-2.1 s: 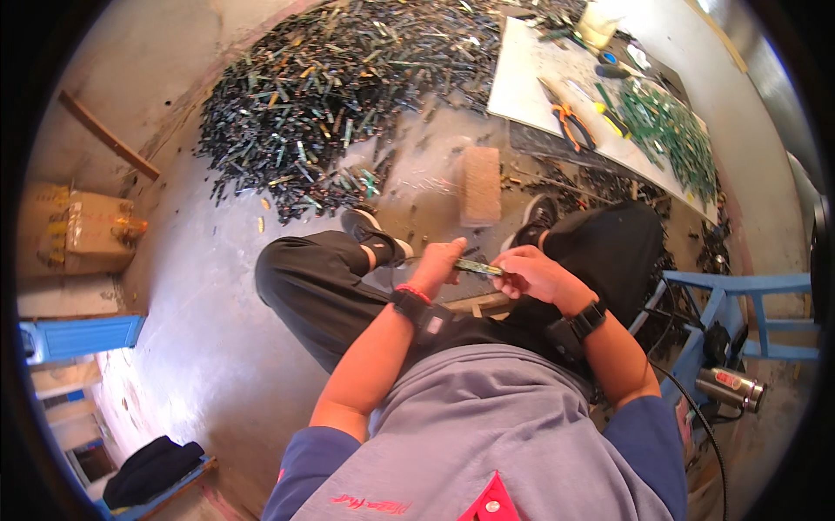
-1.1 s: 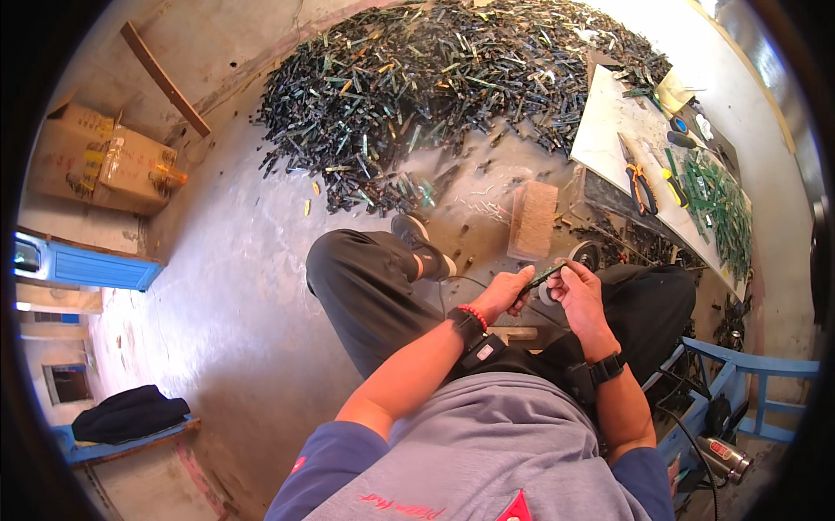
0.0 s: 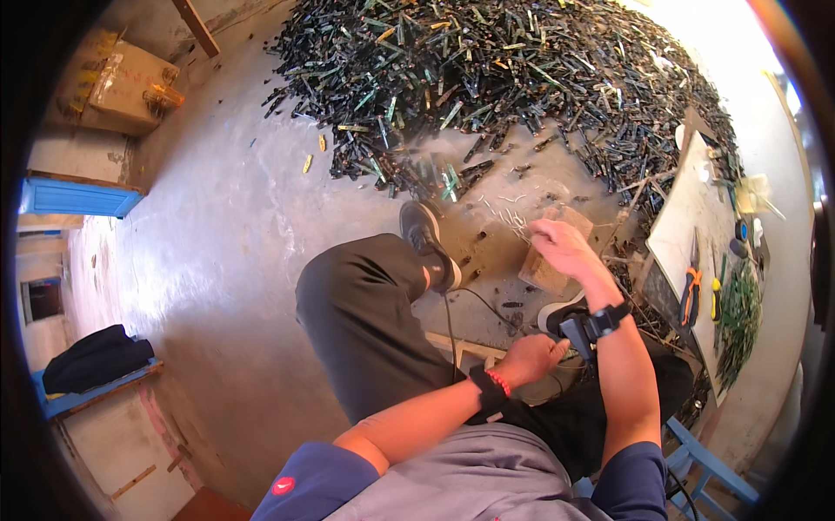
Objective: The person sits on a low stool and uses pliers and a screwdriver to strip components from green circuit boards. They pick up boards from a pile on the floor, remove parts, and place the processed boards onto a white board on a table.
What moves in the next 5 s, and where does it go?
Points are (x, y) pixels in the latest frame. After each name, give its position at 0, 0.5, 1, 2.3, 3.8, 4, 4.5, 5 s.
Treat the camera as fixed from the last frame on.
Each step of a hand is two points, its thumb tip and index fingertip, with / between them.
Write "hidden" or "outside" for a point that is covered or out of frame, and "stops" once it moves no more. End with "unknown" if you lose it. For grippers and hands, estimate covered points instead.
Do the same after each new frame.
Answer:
shiny green circuit board strip: (450, 186) (450, 186) (450, 186) (469, 186) (744, 187) (733, 175) (739, 176) hidden
left hand: (568, 345)/(544, 361) (554, 348)/(543, 357) (541, 340)/(535, 350) (548, 342)/(541, 354) (523, 311)/(505, 329) (526, 311)/(505, 331) (527, 309)/(507, 328) (537, 299)/(523, 330)
right hand: (537, 237)/(532, 228) (473, 218)/(467, 203) (460, 215)/(453, 196) (484, 184)/(484, 177) (738, 201)/(739, 204) (731, 185)/(731, 188) (749, 205)/(745, 202) (597, 325)/(586, 321)

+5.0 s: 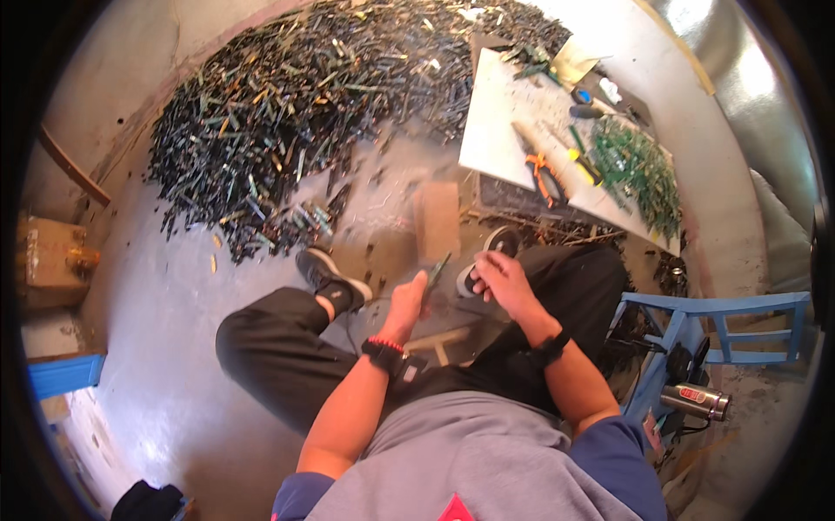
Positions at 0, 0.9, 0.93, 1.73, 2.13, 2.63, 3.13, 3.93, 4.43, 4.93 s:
narrow green circuit board with components: (437, 271) (435, 292) (435, 293) (425, 299) (429, 295) (420, 296) (424, 295) (412, 306) (418, 308) (418, 311)
left hand: (421, 271)/(426, 302) (418, 285)/(422, 316) (418, 285)/(421, 317) (399, 275)/(417, 307) (405, 278)/(415, 300) (390, 279)/(412, 289) (392, 274)/(418, 289) (390, 277)/(412, 307) (397, 276)/(418, 309) (401, 276)/(419, 309)
right hand: (480, 261)/(473, 263) (450, 280)/(444, 279) (450, 280)/(443, 280) (451, 287)/(453, 285) (456, 287)/(458, 286) (448, 298)/(452, 293) (448, 301)/(450, 297) (557, 225)/(565, 215) (576, 174)/(589, 165) (581, 166)/(591, 158)

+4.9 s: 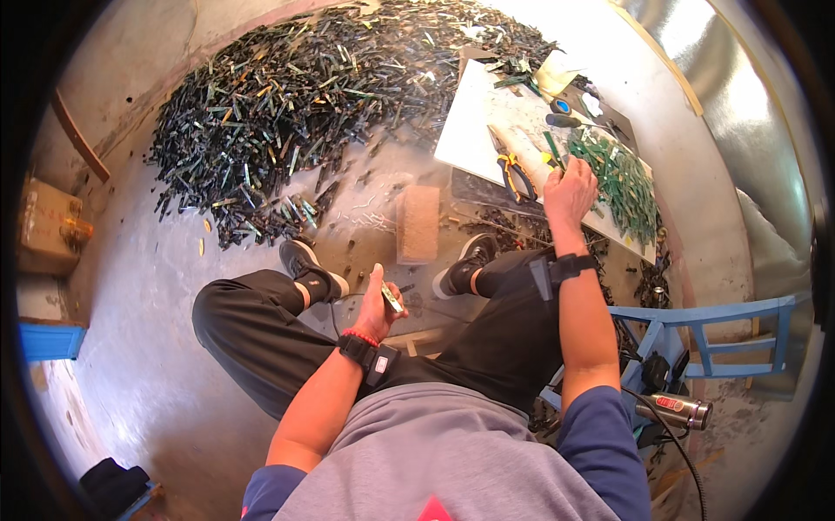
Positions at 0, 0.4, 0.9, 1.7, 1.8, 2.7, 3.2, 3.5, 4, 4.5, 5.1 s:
yellow and black screwdriver: (551, 162) (556, 176) (459, 322) (449, 324) (448, 325) (446, 321) (439, 318) (434, 321) (443, 320) (433, 320) (424, 314)
left hand: (376, 263)/(391, 297) (368, 259)/(384, 291) (369, 259)/(388, 288) (368, 260)/(389, 288) (368, 260)/(389, 287) (373, 260)/(390, 285) (375, 258)/(395, 285) (373, 258)/(395, 285) (370, 257)/(393, 281) stops
right hand: (557, 170)/(567, 164) (557, 198)/(565, 189) (470, 331)/(470, 317) (460, 334)/(460, 319) (459, 333)/(459, 319) (457, 331)/(456, 318) (449, 325)/(449, 313) (442, 330)/(438, 313) (453, 330)/(446, 314) (441, 328)/(435, 317) (435, 317)/(428, 307)

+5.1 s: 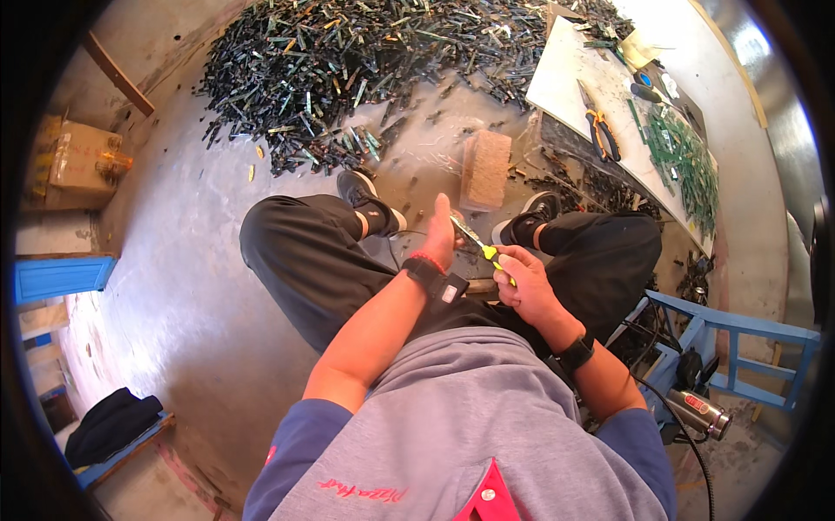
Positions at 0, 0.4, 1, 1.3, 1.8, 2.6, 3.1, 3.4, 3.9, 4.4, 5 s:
narrow green circuit board with components: (462, 228) (455, 222) (470, 235) (469, 243) (477, 245) (469, 222) (459, 216) stops
yellow and black screwdriver: (493, 257) (506, 270) (489, 235) (489, 239) (505, 237) (509, 232) (511, 252) (510, 251) (503, 247) stops
left hand: (436, 192)/(454, 216) (432, 188)/(450, 214) (456, 204)/(470, 234) (458, 206)/(470, 237) (466, 204)/(484, 238) (464, 210)/(475, 232) (455, 205)/(461, 232) stops
right hand: (503, 261)/(496, 251) (516, 275)/(505, 266) (470, 246)/(479, 245) (473, 252)/(477, 249) (488, 242)/(493, 243) (504, 234)/(500, 242) (515, 257)/(512, 245) (513, 256)/(511, 243) (507, 249)/(501, 239) (499, 256)/(501, 237) (502, 248)/(494, 238)

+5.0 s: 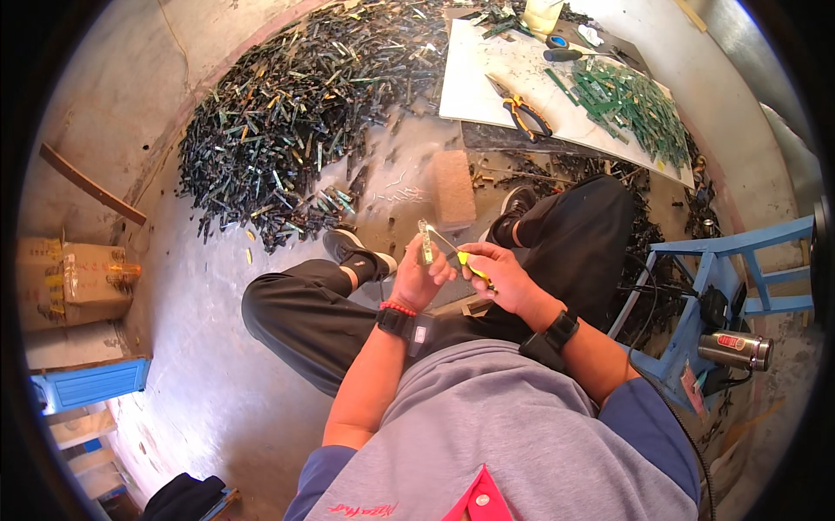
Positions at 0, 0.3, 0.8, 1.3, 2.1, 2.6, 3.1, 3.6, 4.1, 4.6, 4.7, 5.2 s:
narrow green circuit board with components: (425, 244) (427, 245) (431, 249) (427, 248) (490, 180) (493, 176) (469, 168) (473, 166) (475, 166) (474, 168) (474, 169) (474, 161)
yellow and black screwdriver: (466, 260) (465, 262) (484, 253) (474, 253) (528, 200) (524, 196) (514, 196) (515, 192) (511, 189) stops
left hand: (419, 233)/(432, 256) (421, 234)/(435, 258) (425, 238)/(436, 265) (420, 238)/(437, 259) (478, 162)/(496, 192) (485, 159)/(502, 180) (460, 154)/(468, 183) (462, 154)/(474, 186) (464, 154)/(475, 185) unknown
right hand: (470, 260)/(461, 253) (467, 264)/(462, 248) (492, 249)/(477, 245) (480, 250)/(466, 246) (538, 197)/(522, 187) (528, 198)/(521, 188) (517, 200)/(511, 187) (519, 194)/(510, 184) (514, 192)/(510, 180) (517, 189)/(510, 177) (513, 194)/(511, 177) (523, 183)/(509, 176)

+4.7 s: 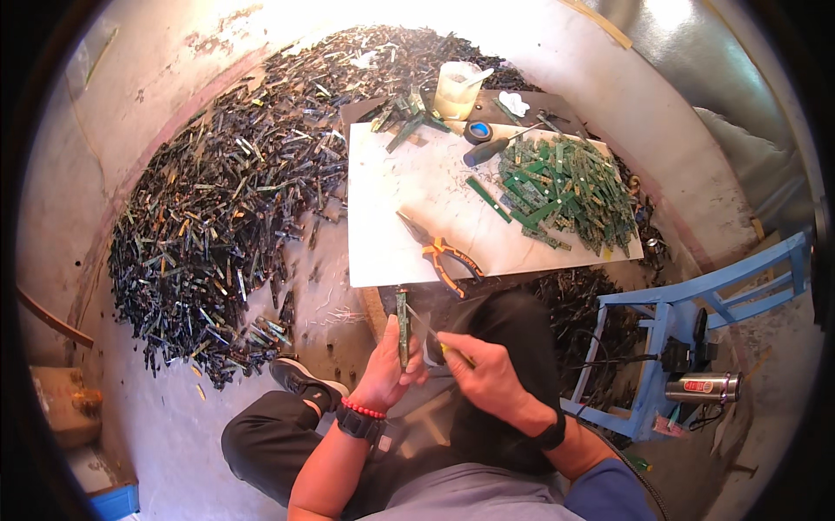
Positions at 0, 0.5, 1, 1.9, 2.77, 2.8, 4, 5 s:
yellow and black screwdriver: (447, 349) (451, 344) (450, 342) (452, 337) (455, 338) (456, 338) (448, 340) (441, 331)
right hand: (450, 355)/(444, 336) (458, 341)/(442, 331) (455, 343)/(443, 331) (458, 336)/(446, 325) (459, 339)/(444, 325) (461, 337)/(445, 324) (454, 338)/(440, 327) (447, 333)/(436, 322)

